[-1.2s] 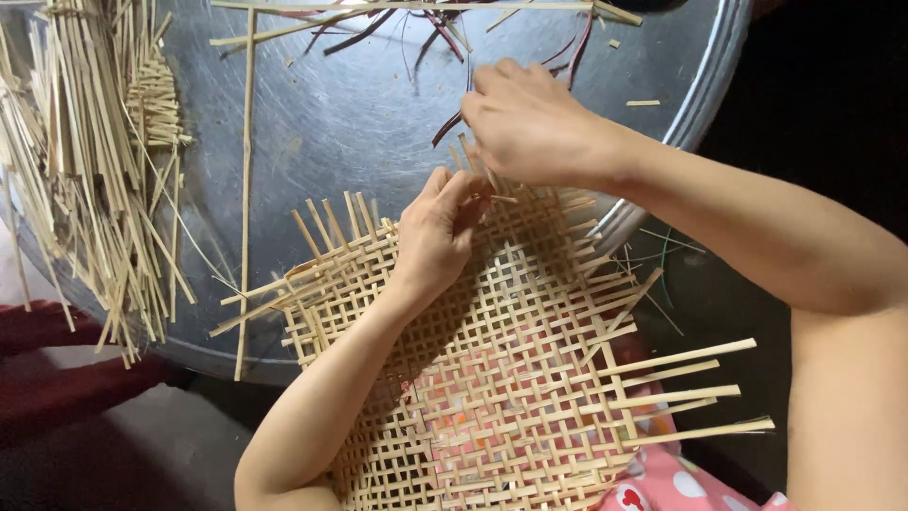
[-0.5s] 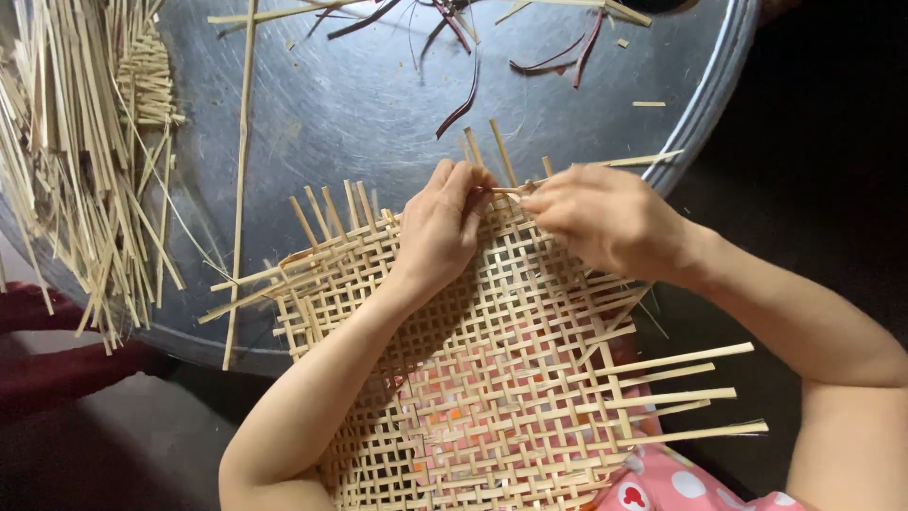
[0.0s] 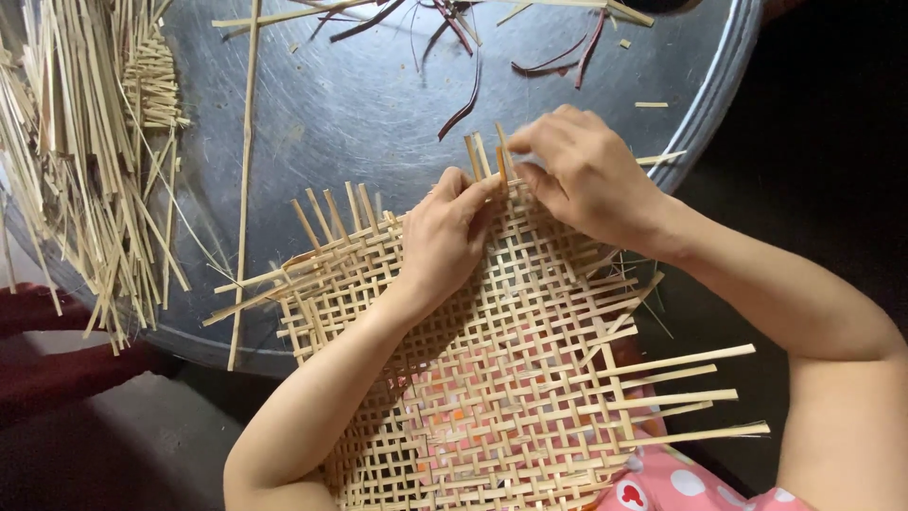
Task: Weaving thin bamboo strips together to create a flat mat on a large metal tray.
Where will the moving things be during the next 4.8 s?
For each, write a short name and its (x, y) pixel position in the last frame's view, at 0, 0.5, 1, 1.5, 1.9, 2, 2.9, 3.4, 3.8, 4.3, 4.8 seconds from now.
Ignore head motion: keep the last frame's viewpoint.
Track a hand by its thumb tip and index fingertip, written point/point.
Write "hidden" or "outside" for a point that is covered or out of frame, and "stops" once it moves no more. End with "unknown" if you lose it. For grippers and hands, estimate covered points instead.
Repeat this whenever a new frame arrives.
long thin bamboo weaving strip: (504, 189) (505, 189) (504, 190) (514, 188) (510, 185) (510, 187) (506, 187) (453, 198) (460, 196) (468, 193) (467, 196)
left hand: (491, 206)/(498, 190) (513, 225)/(495, 186) (514, 225)/(496, 193) (511, 221)/(504, 205) (514, 219)/(500, 197) (514, 220)/(500, 197) (508, 222)/(501, 191) (379, 242)/(370, 224) (464, 225)/(449, 192) (475, 226)/(459, 189) (475, 228)/(464, 194)
right hand: (520, 167)/(514, 157) (527, 184)/(523, 186) (526, 188)/(523, 188) (561, 172)/(552, 181) (557, 184)/(548, 188) (557, 185)/(548, 189) (536, 186)/(538, 178) (523, 203)/(514, 182) (485, 218)/(474, 190) (478, 220)/(474, 186) (479, 223)/(483, 195)

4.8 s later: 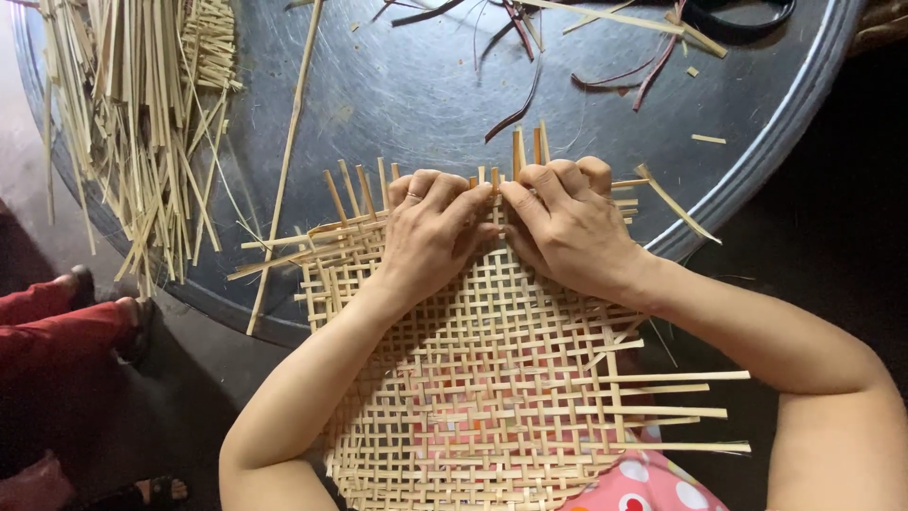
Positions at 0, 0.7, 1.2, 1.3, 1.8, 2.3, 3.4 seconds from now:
long thin bamboo weaving strip: (495, 192) (496, 189) (510, 180) (517, 180) (516, 179) (517, 184) (510, 187)
left hand: (498, 223)/(492, 189) (495, 222)/(489, 194) (497, 226)/(493, 198) (504, 231)/(506, 197) (524, 235)/(501, 193) (527, 236)/(505, 197) (510, 233)/(499, 188)
right hand: (503, 220)/(511, 194) (509, 219)/(509, 191) (546, 210)/(549, 201) (543, 209)/(547, 198) (532, 222)/(540, 186) (530, 231)/(536, 194) (526, 207)/(525, 176)

